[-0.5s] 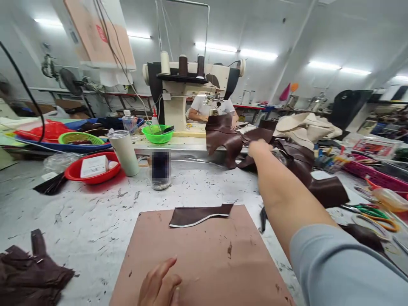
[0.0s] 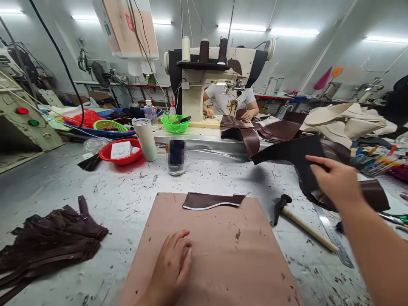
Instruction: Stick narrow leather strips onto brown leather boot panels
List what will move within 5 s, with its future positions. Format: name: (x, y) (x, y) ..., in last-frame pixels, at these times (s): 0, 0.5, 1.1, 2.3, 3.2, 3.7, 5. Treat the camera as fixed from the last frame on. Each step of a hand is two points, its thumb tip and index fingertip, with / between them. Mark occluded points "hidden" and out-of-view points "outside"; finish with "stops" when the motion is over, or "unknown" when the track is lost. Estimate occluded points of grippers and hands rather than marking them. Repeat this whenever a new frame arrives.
large brown leather boot panel: (301, 160) outside outside outside outside outside outside
curved brown leather trim piece: (392, 249) (392, 249) (392, 249) (392, 249) (392, 249) outside (212, 277)
thin white tape backing: hidden (212, 283) (169, 284) (164, 299) outside hidden hidden
left hand: (187, 250)/(192, 248) (183, 269)/(195, 259) (164, 287)/(164, 287) (159, 293)/(158, 283) unknown
right hand: (312, 166)/(308, 158) outside (175, 282)/(169, 284) (176, 305)/outside outside (384, 250)/(362, 245) (166, 274)/(174, 275)

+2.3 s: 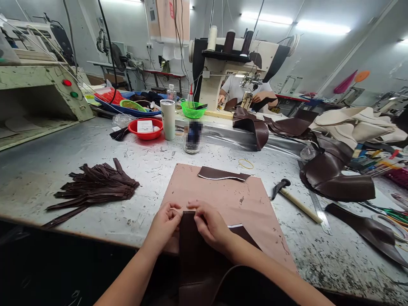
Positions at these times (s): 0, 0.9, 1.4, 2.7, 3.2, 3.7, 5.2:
large brown leather boot panel: (207, 262) (218, 245) (224, 237) (207, 261) (214, 263) (221, 259) (226, 245)
curved brown leather trim piece: (368, 230) (368, 230) (390, 232) (217, 221) (223, 225) (219, 210) (213, 201)
thin white tape backing: (190, 212) (334, 295) hidden hidden hidden hidden hidden
right hand: (198, 216)/(196, 219) (320, 256)/(321, 266) (355, 217)/(340, 216) (185, 211)/(190, 213) (194, 210)/(198, 204) (226, 203)/(217, 198) (228, 205)/(233, 207)

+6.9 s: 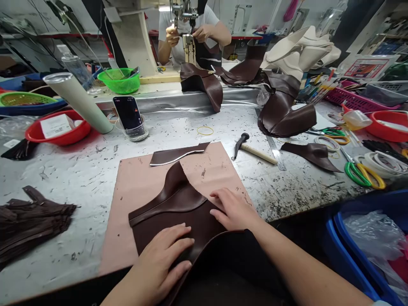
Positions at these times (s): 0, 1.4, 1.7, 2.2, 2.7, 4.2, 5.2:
large brown leather boot panel: (188, 238) (183, 241) (183, 241) (183, 241) (183, 241) (184, 245) (177, 225)
curved brown leather trim piece: (175, 195) (215, 203) stops
narrow brown leather strip with white edge: (178, 154) (182, 155) (181, 155) (189, 166) (190, 165) (192, 179) (197, 177)
left hand: (183, 257)/(195, 242) (155, 160)/(155, 161) (160, 167)/(159, 170) (162, 179)/(157, 176) (165, 183)/(157, 180) (160, 219)/(158, 207) (162, 203)/(170, 195)
right hand: (214, 210)/(210, 198) (163, 171)/(161, 170) (164, 172)/(166, 174) (166, 182)/(165, 185) (170, 184)/(169, 185) (185, 196)/(182, 193) (177, 192)/(183, 192)

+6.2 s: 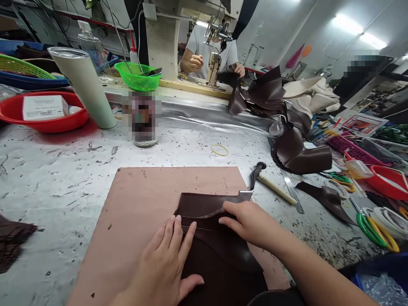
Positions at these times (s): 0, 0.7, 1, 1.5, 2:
large brown leather boot panel: (217, 272) (227, 277) (230, 272) (224, 268) (219, 260)
left hand: (200, 275)/(193, 225) (211, 261)/(208, 216) (219, 268)/(208, 218) (227, 257)/(219, 209) (229, 242)/(224, 205)
right hand: (222, 219)/(227, 222) (230, 209)/(234, 209) (235, 220)/(239, 225) (234, 206)/(237, 209) (249, 204)/(247, 208)

